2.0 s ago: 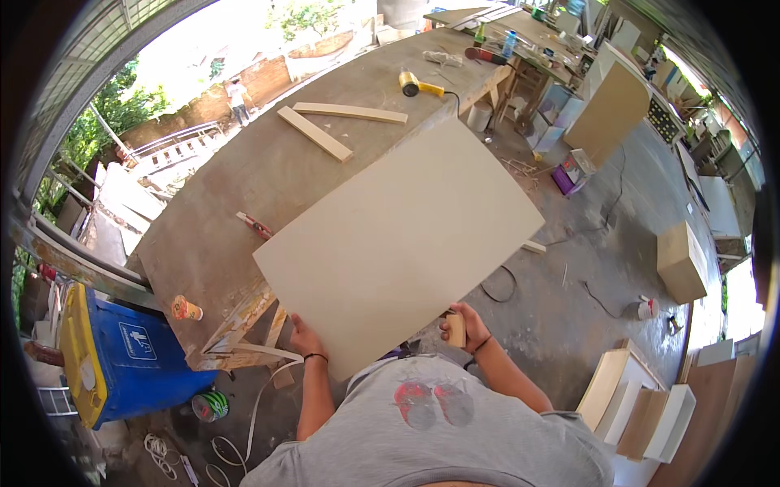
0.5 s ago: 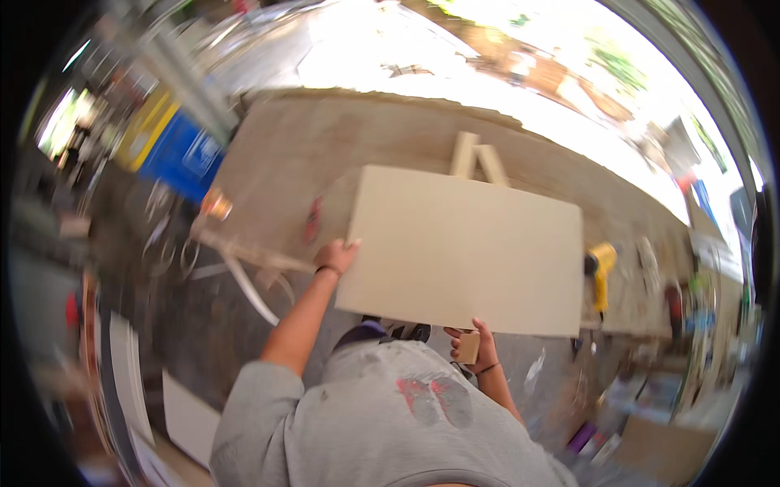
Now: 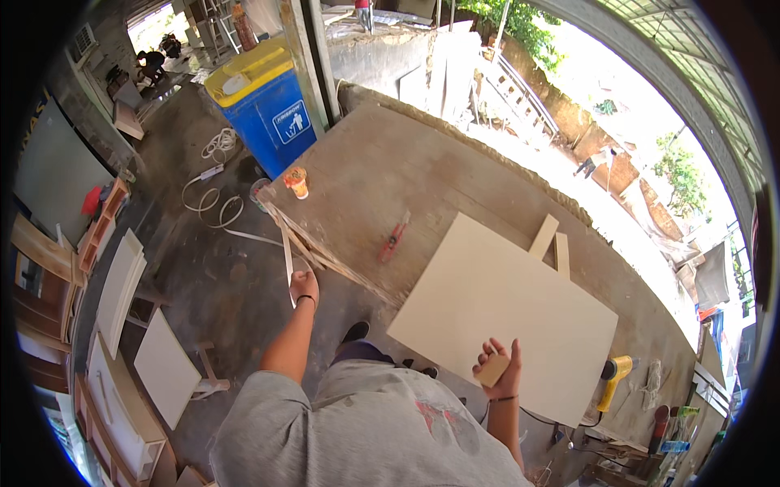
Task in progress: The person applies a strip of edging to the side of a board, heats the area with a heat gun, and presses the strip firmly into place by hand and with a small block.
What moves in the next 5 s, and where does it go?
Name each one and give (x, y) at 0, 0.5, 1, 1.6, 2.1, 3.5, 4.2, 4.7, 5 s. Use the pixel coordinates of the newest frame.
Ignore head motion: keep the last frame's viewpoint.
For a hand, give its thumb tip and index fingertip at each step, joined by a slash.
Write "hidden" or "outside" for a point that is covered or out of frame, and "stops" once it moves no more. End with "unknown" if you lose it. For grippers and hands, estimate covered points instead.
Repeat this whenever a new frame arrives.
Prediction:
small wooden block: (491, 370) (402, 235) (370, 196) stops
long cream edging strip: (288, 256) (299, 270) (287, 246) (318, 370) hidden (367, 437) (456, 396) (484, 406) (488, 406)
left hand: (312, 269)/(304, 274) (298, 240)/(300, 244) (298, 272)/(302, 276) (299, 358)/(299, 357) (283, 325)/(284, 314) (422, 471)/(440, 454) (419, 393)/(418, 385) (442, 390)/(443, 382) (427, 378)/(437, 374)
right hand: (518, 340)/(494, 339) (417, 209)/(409, 217) (369, 210)/(380, 218) (643, 399)/(641, 390) unknown

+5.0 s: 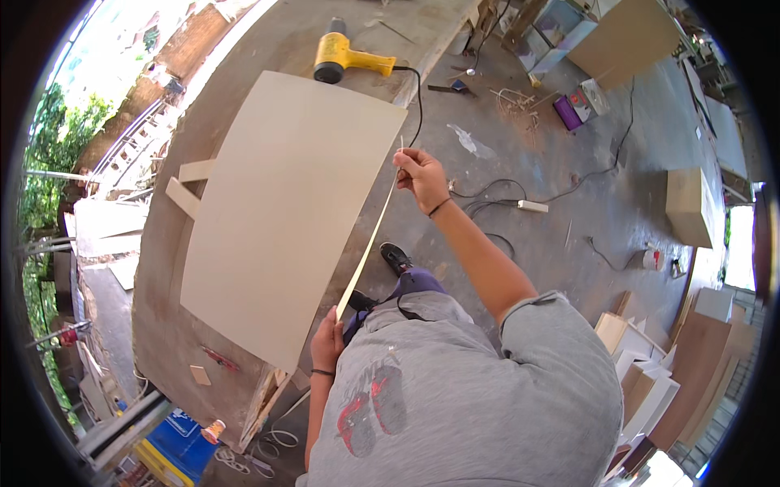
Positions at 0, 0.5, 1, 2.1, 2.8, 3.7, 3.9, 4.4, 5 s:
long cream edging strip: (368, 246) (369, 213) (367, 210) (364, 211) (364, 211) (358, 220) (356, 225) (348, 248) (347, 274)
left hand: (339, 320)/(335, 306) (343, 290)/(348, 293) (342, 287)/(348, 292) (340, 287)/(346, 289) (341, 287)/(347, 288) (338, 284)/(347, 291) (338, 282)/(347, 290) (342, 277)/(348, 281) (335, 334)/(327, 325)
right hand: (401, 153)/(398, 153) (405, 128)/(402, 129) (402, 126)/(400, 126) (397, 124)/(404, 121) (404, 126)/(401, 114) (395, 139)/(393, 137) (392, 145)/(389, 146) (361, 210)/(359, 211) (362, 207)/(359, 208)

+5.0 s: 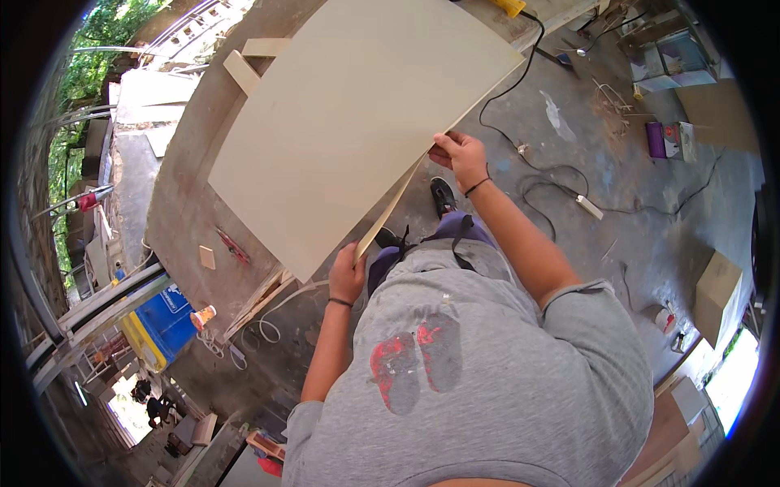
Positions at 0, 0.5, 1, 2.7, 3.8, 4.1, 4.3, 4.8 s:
long cream edging strip: (396, 198) (396, 186) (387, 191) (414, 173) (433, 158) (401, 190) (402, 187) (424, 161)
left hand: (361, 255)/(355, 244) (327, 276)/(334, 278) (327, 267)/(330, 273) (327, 266)/(326, 271) (321, 271)/(307, 250) (328, 263)/(302, 237) (329, 263)/(306, 236) (328, 266)/(309, 242)
right hand: (438, 136)/(433, 136) (448, 126)/(446, 125) (408, 162)/(409, 159) (332, 261)/(310, 250) (355, 238)/(348, 218) (380, 210)/(376, 190) (377, 211)/(374, 190) (458, 155)/(460, 143)

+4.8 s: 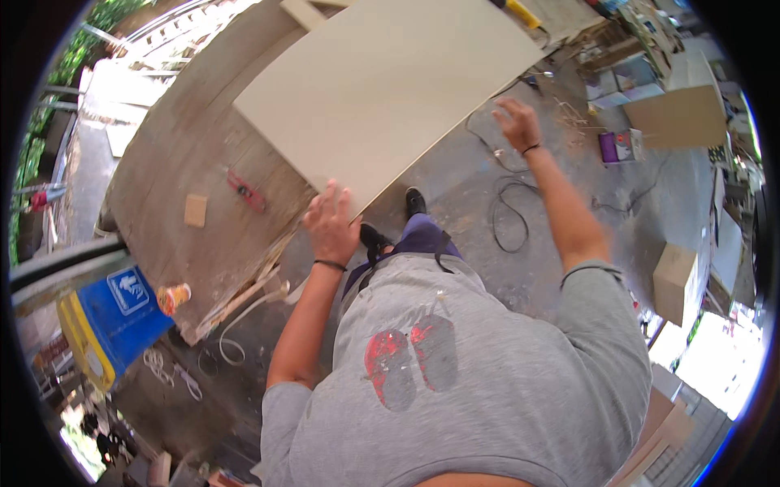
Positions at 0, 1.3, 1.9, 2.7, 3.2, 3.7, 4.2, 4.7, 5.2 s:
yellow heat gun: (517, 9) outside (596, 101) (590, 95) (568, 118) (514, 185) (455, 241) (440, 252) (430, 254)
left hand: (358, 221)/(342, 188) (423, 159)/(396, 127) (467, 112)/(451, 76) (458, 120)/(445, 90) (419, 153)/(411, 120) (366, 210)/(362, 175) unknown
right hand: (495, 113)/(497, 103) (511, 12)/(513, 6) (569, 137)/(565, 132) (563, 129)/(556, 126) (543, 155)/(533, 151) (495, 216)/(486, 208) (443, 273)/(439, 265) (426, 284)/(426, 272) (416, 285)/(417, 268)

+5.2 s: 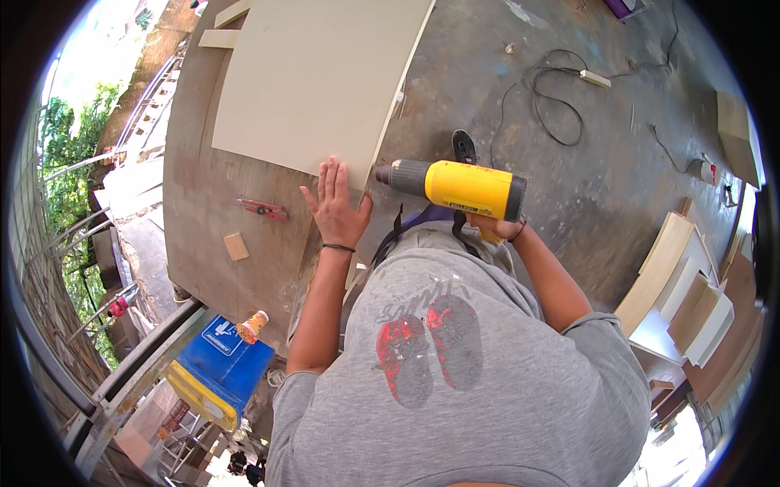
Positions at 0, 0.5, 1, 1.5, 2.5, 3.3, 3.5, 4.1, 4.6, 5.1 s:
yellow heat gun: (464, 187) (470, 181) (483, 145) (507, 92) outside outside outside outside outside (533, 11)
left hand: (364, 195)/(343, 164) (368, 187)/(352, 165) (369, 183)/(356, 162) (371, 178)/(371, 168) (373, 167)/(363, 171) (371, 168)/(360, 170) (370, 179)/(351, 170) (367, 192)/(337, 171) (367, 190)/(337, 171) (366, 186)/(345, 165)
right hand: (469, 223)/(463, 205) (471, 213)/(468, 204) (481, 179)/(475, 172) (505, 125)/(496, 120) (530, 1)/(522, 2) outside outside outside outside (532, 33)/(520, 33)

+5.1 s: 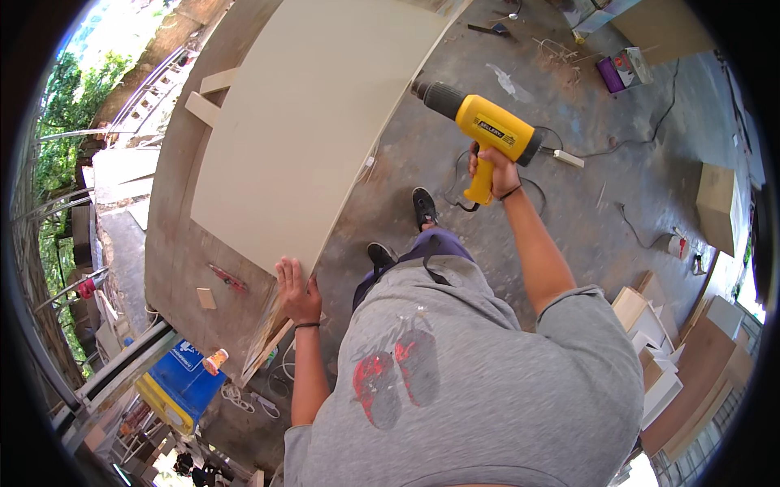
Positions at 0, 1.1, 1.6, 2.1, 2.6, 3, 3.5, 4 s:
yellow heat gun: (491, 127) (407, 273) (391, 289) (387, 291) (413, 275) (417, 270) (445, 224) (499, 131)
left hand: (311, 276)/(295, 259) (313, 295)/(295, 269) (306, 294)/(290, 267) (308, 295)/(291, 268) (315, 274)/(300, 250) (310, 275)/(303, 258) (312, 270)/(300, 251) (320, 265)/(299, 248)
right hand: (482, 154)/(473, 149) (402, 302)/(399, 293) (389, 318)/(387, 306) (389, 316)/(387, 312) (405, 301)/(403, 293) (407, 296)/(404, 288) (433, 252)/(428, 243) (485, 157)/(479, 151)

